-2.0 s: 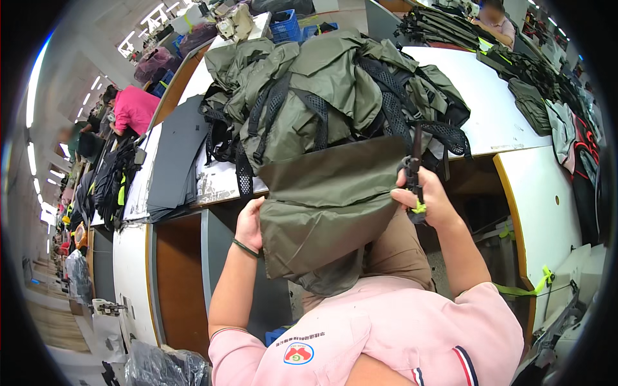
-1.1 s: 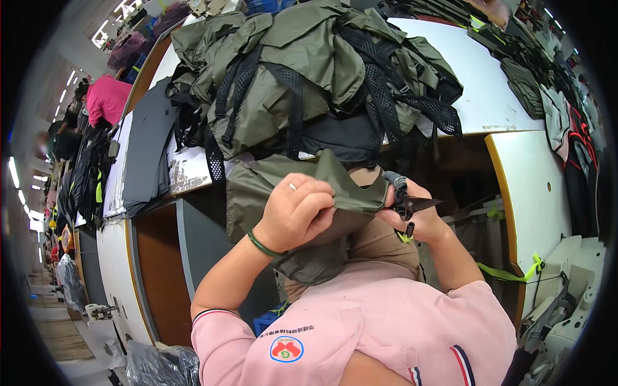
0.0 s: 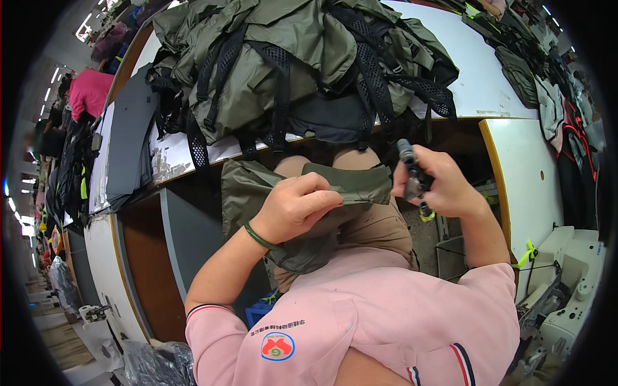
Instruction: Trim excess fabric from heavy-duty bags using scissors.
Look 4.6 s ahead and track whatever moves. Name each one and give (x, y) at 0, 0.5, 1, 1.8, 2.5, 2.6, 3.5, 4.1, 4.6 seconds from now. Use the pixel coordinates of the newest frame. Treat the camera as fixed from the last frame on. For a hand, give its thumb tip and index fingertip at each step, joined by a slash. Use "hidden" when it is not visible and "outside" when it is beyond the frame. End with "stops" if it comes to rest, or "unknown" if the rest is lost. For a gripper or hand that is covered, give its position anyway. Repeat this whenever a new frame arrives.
large black-handled scissors: (413, 181) (418, 185) (411, 185) (373, 199) (394, 198) (395, 197) (400, 186) (384, 185) (395, 190)
olive green bag with black straps: (301, 205) (304, 204) (304, 204) (299, 204) (307, 205) (308, 205) (306, 206) (325, 227) (327, 228)
left hand: (334, 205)/(337, 202) (334, 207)/(339, 204) (337, 208)/(341, 204) (344, 211)/(340, 199) (323, 216)/(325, 219) (325, 216)/(326, 219) (325, 215)/(328, 214) (338, 226)/(345, 208) (340, 223)/(346, 205)
right hand: (404, 198)/(407, 177) (430, 201)/(442, 168) (429, 190)/(436, 165) (378, 205)/(382, 186) (412, 199)/(422, 176) (413, 198)/(422, 178) (400, 215)/(414, 188) (385, 211)/(399, 186) (418, 187)/(425, 170)

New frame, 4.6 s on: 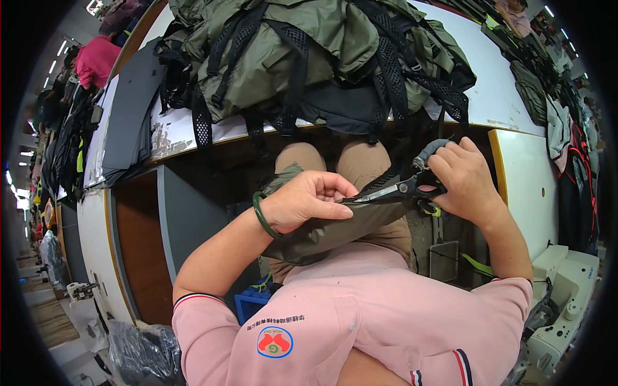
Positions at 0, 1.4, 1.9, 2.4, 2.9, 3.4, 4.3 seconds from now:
large black-handled scissors: (406, 188) (400, 196) (409, 174) (413, 181) (379, 216) (394, 206) (398, 215)
olive green bag with black straps: (333, 220) (333, 223) (333, 221) (324, 200) (320, 203) (323, 219) (329, 217)
left hand: (347, 216)/(355, 198) (352, 224)/(357, 207) (351, 221)/(348, 208) (339, 215)/(335, 219) (343, 215)/(336, 211) (293, 224)/(291, 218) (309, 237)/(317, 230)
right hand: (428, 187)/(438, 171) (420, 195)/(434, 186) (420, 190)/(434, 180) (426, 191)/(438, 180) (391, 226)/(399, 213) (403, 214)/(407, 205) (403, 218)/(413, 208)

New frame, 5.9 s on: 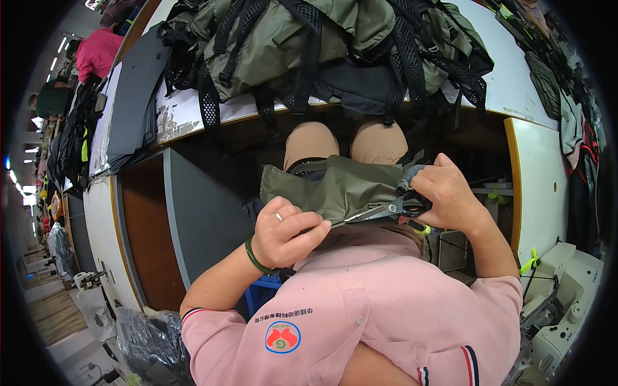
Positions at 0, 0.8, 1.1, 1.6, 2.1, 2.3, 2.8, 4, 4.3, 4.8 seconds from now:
large black-handled scissors: (396, 207) (380, 179) (384, 171) (392, 182) (387, 194) (385, 195) (386, 199) (391, 197) (399, 182) (383, 180)
olive green bag with black straps: (343, 195) (338, 217) (337, 215) (344, 203) (344, 205) (344, 206) (344, 206) (345, 207) (344, 216) (345, 219)
left hand: (316, 234)/(326, 225) (333, 220)/(327, 197) (328, 217)/(321, 194) (310, 213)/(309, 216) (320, 217)/(319, 221) (321, 218)/(318, 223) (316, 219)/(318, 225) (317, 218)/(317, 224) (334, 221)/(325, 206) (339, 219)/(332, 196)
right hand: (407, 214)/(424, 196) (365, 209)/(368, 190) (371, 204)/(378, 189) (410, 179)/(419, 162) (406, 187)/(412, 171) (404, 189)/(409, 174) (407, 196)/(411, 181) (409, 198)/(417, 182) (393, 209)/(408, 184) (405, 178)/(412, 167)

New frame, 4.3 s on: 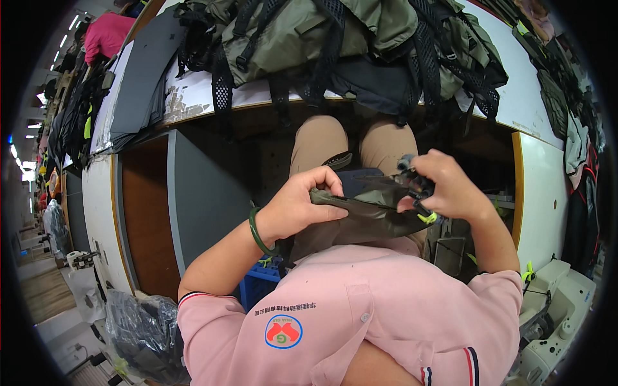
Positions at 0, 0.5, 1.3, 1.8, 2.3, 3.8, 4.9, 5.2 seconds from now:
large black-handled scissors: (409, 183) (394, 180) (391, 181) (418, 87) (359, 22) (443, 111) (456, 151) (535, 161)
olive green bag with black straps: (352, 212) (354, 215) (353, 216) (276, 245) hidden hidden hidden hidden
olive green bag with black straps: (375, 19) (375, 19) (375, 19) (375, 19) (375, 19) (393, 33) (362, 81) (399, 198)
left hand: (343, 216)/(335, 200) (348, 214)/(343, 191) (349, 216)/(343, 194) (242, 313)/(251, 308) (265, 273)/(265, 266) (361, 135)/(388, 124) (279, 125)/(281, 112) (317, 241)/(315, 227)
right hand: (402, 209)/(419, 185) (415, 180)/(423, 170) (413, 183)/(421, 175) (401, 99)/(419, 92) (347, 31)/(369, 29) (421, 105)/(423, 104) (428, 159)/(438, 156) (480, 166)/(495, 142)

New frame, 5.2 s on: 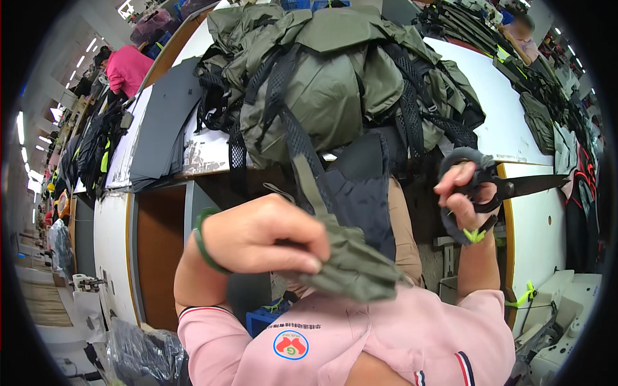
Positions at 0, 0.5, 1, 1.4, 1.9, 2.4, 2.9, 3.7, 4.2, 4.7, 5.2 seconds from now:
large black-handled scissors: (494, 189) (407, 206) (424, 227) (419, 235) (413, 239) (424, 223) (421, 205) (407, 230) (412, 225) (406, 230) (406, 234)
olive green bag with black straps: (350, 232) (351, 215) (350, 215) (351, 216) (350, 216) (349, 216) (352, 225) (351, 224) (351, 223) (353, 224) (353, 228)
left hand: (316, 271)/(314, 262) (362, 242)/(362, 236) (358, 249)/(361, 249) (360, 253)/(360, 255) unknown
right hand: (445, 205)/(458, 182) (388, 231)/(394, 218) (436, 233)/(446, 211) (434, 236)/(443, 220) (430, 233)/(439, 222) (429, 232)/(444, 215) (404, 237)/(409, 222) (424, 239)/(435, 216) (431, 235)/(439, 214) (433, 219)/(429, 206) (433, 218)/(427, 210)

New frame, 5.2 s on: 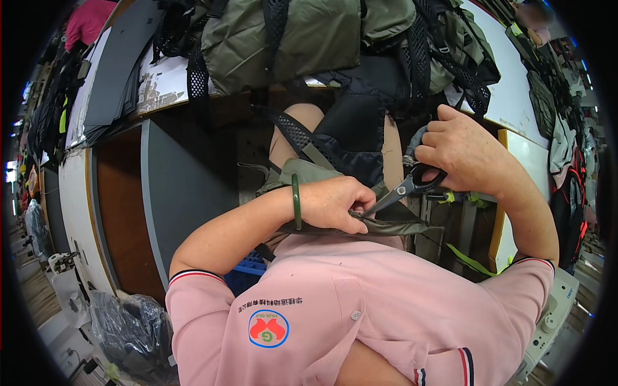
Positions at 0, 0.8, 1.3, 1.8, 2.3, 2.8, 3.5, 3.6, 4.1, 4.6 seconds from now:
large black-handled scissors: (406, 187) (406, 184) (410, 168) (413, 180) (410, 192) (387, 199) (377, 184) (352, 194) (390, 185) (399, 187)
left hand: (362, 231)/(357, 221) (364, 230)/(358, 220) (365, 225)/(360, 215) (325, 194)/(321, 181) (309, 209)/(311, 210) (315, 213)/(315, 217) (326, 209)/(328, 212) (327, 210)/(331, 211) (326, 198)/(322, 204) unknown
right hand: (439, 174)/(436, 163) (437, 171)/(434, 160) (436, 168)/(440, 153) (403, 202)/(413, 181) (412, 203)/(422, 190) (402, 205)/(417, 185) (360, 216)/(366, 190) (352, 217)/(355, 191) (405, 181)/(420, 169) (422, 181)/(434, 175)

